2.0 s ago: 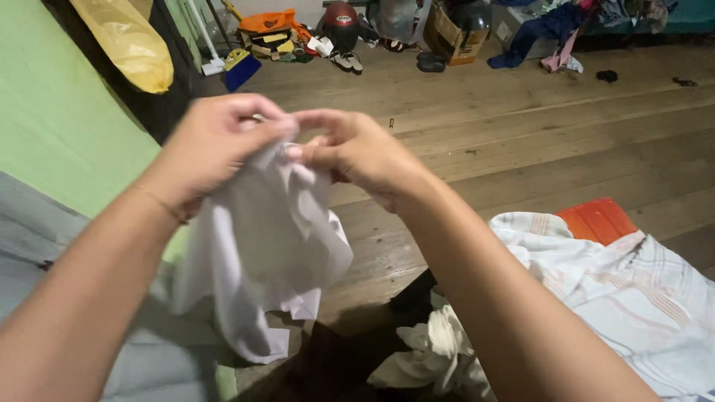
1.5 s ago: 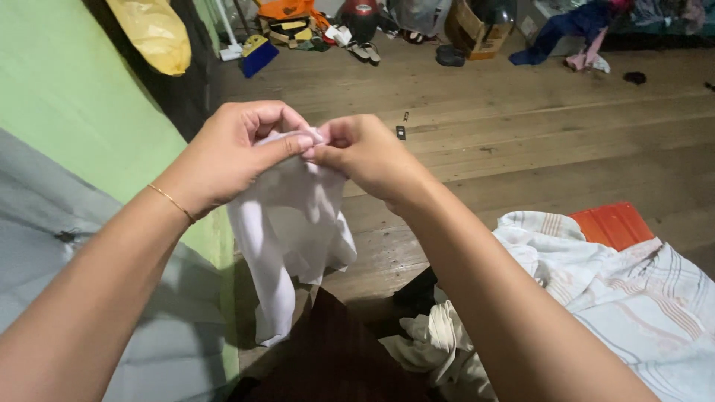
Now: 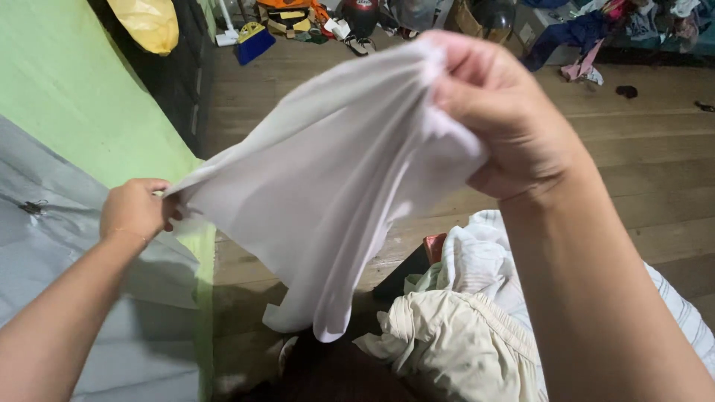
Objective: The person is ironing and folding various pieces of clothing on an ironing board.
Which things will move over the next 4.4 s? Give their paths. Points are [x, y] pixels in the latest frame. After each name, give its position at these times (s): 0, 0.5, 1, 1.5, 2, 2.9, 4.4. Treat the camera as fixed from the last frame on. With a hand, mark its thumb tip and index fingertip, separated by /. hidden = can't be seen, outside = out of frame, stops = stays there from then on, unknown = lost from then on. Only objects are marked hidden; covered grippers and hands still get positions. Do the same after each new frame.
pale lilac cloth: [330, 179] [298, 238] [282, 209] [291, 202] [303, 197] [309, 194] [301, 209]
left hand: [176, 198]/[179, 195] [169, 140]/[179, 140] [228, 128]/[234, 130] [238, 154]/[245, 151] [262, 132]/[269, 124] [286, 77]/[289, 96] [284, 129]/[283, 129]
right hand: [424, 96]/[410, 86] [333, 170]/[308, 144] [290, 139]/[282, 123] [299, 113]/[299, 110] [320, 125]/[315, 122] [314, 115]/[298, 107] [293, 125]/[295, 127]

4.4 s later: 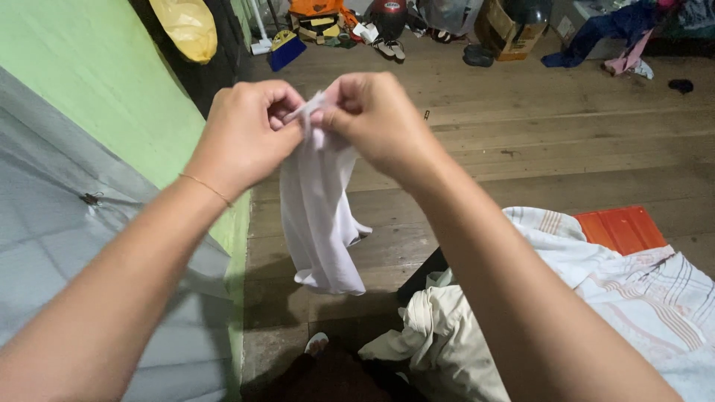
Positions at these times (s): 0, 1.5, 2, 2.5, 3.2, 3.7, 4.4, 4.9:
pale lilac cloth: [318, 201] [278, 171] [272, 165] [274, 297] [296, 230] [309, 233] [295, 202] [334, 169]
left hand: [303, 118]/[302, 118] [20, 152]/[43, 134] outside outside [303, 123]/[298, 68] [314, 146]/[301, 81] [215, 217]/[217, 210] [227, 23]/[289, 50]
right hand: [313, 114]/[315, 117] [522, 65]/[516, 69] [545, 85]/[531, 86] [579, 147]/[563, 144] [308, 96]/[288, 84] [306, 124]/[309, 136] [404, 108]/[394, 111] [366, 204]/[344, 208]

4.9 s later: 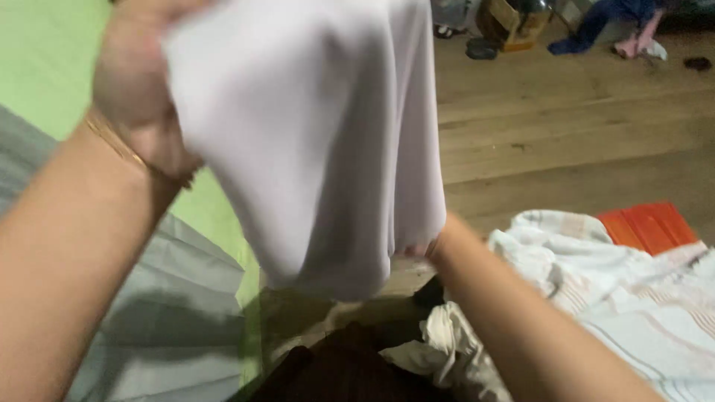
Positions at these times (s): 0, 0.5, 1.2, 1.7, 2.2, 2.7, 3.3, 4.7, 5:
pale lilac cloth: [318, 140] [365, 229] [615, 371] outside outside outside outside outside outside
left hand: outside/[259, 16] [322, 93]/[341, 102] [678, 337]/[647, 365] outside outside unknown
right hand: [356, 180]/[336, 186] [461, 228]/[401, 233] outside/[713, 379] outside unknown

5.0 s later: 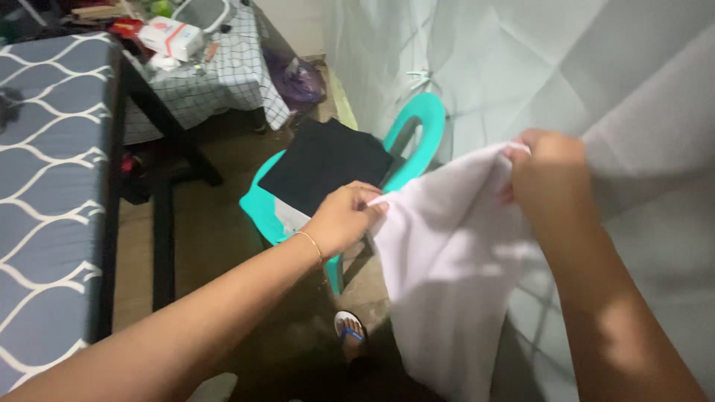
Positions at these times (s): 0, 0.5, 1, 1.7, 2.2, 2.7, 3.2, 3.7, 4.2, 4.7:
pale lilac cloth: [452, 257] [345, 148] [362, 175] [362, 175] hidden hidden hidden hidden hidden hidden
cream pants: [212, 389] [212, 389] [212, 389] [212, 389] outside outside outside outside outside outside
left hand: [393, 206]/[392, 211] [287, 135]/[302, 150] [309, 185]/[293, 180] [183, 217]/[191, 214] outside outside outside unknown
right hand: [506, 148]/[504, 158] [395, 45]/[397, 51] [355, 171]/[355, 154] [220, 174]/[219, 169] outside outside outside outside outside outside

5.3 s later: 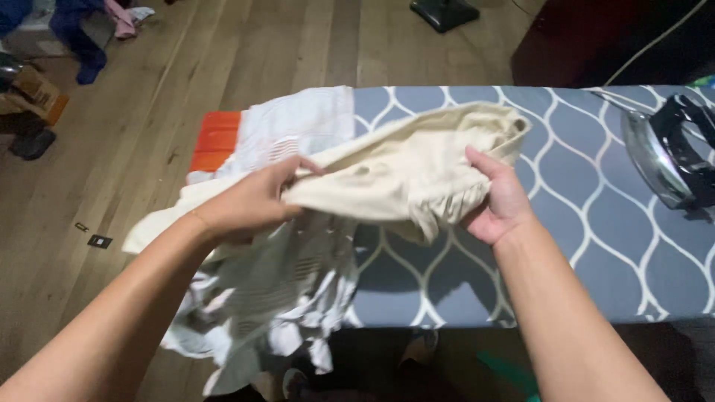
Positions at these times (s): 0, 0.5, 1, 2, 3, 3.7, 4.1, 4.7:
cream pants: [385, 179] [368, 204] [400, 188] [606, 98] [454, 168] [479, 201] [486, 195] [507, 191]
left hand: [304, 204]/[320, 174] [295, 252]/[283, 200] [333, 166]/[324, 174] [436, 117]/[441, 125] [375, 147]/[391, 151] [383, 153]/[384, 163] [382, 161]/[382, 162] [391, 157]/[400, 161]
right hand: [469, 147]/[442, 149] [461, 139]/[442, 149] [456, 135]/[437, 147] outside/[593, 3] [574, 117]/[533, 114] [628, 219]/[613, 213] [609, 199]/[620, 177] [627, 163]/[625, 159]

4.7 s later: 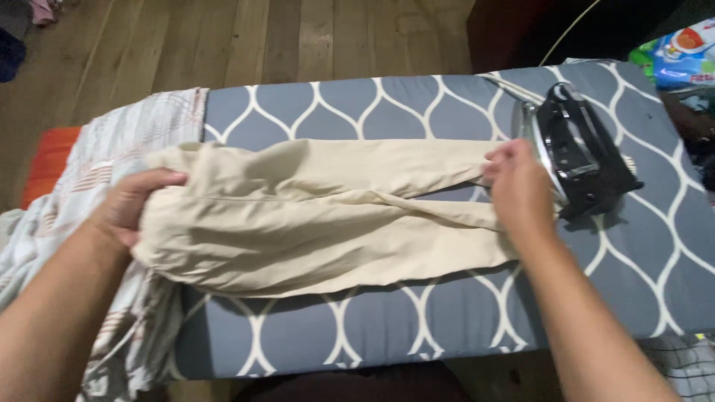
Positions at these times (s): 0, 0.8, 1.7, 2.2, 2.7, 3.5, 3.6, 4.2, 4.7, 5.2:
cream pants: [324, 212] [357, 222] [338, 231] [341, 211] [345, 208] [322, 216] [322, 216] [338, 208] [330, 214] [336, 212]
black clothes iron: [579, 154] [579, 154] [579, 154] [579, 154] [570, 136] [373, 171] [378, 167] [378, 167] [371, 168] [380, 154]
left hand: [185, 182]/[220, 178] [220, 209]/[221, 218] [208, 145]/[229, 145] [230, 137]/[223, 142] [222, 138]/[223, 152] [185, 130]/[197, 131] [187, 135]/[200, 136] [193, 134]/[204, 141] [197, 138]/[204, 146] [202, 138]/[206, 149]
right hand: [492, 159]/[492, 153] [497, 244]/[514, 229] [368, 208]/[374, 187] [511, 125]/[543, 73] [567, 102]/[587, 105] [348, 162]/[373, 147] [411, 104]/[408, 103] [523, 127]/[544, 122] [337, 184]/[370, 148] [346, 166]/[373, 136]

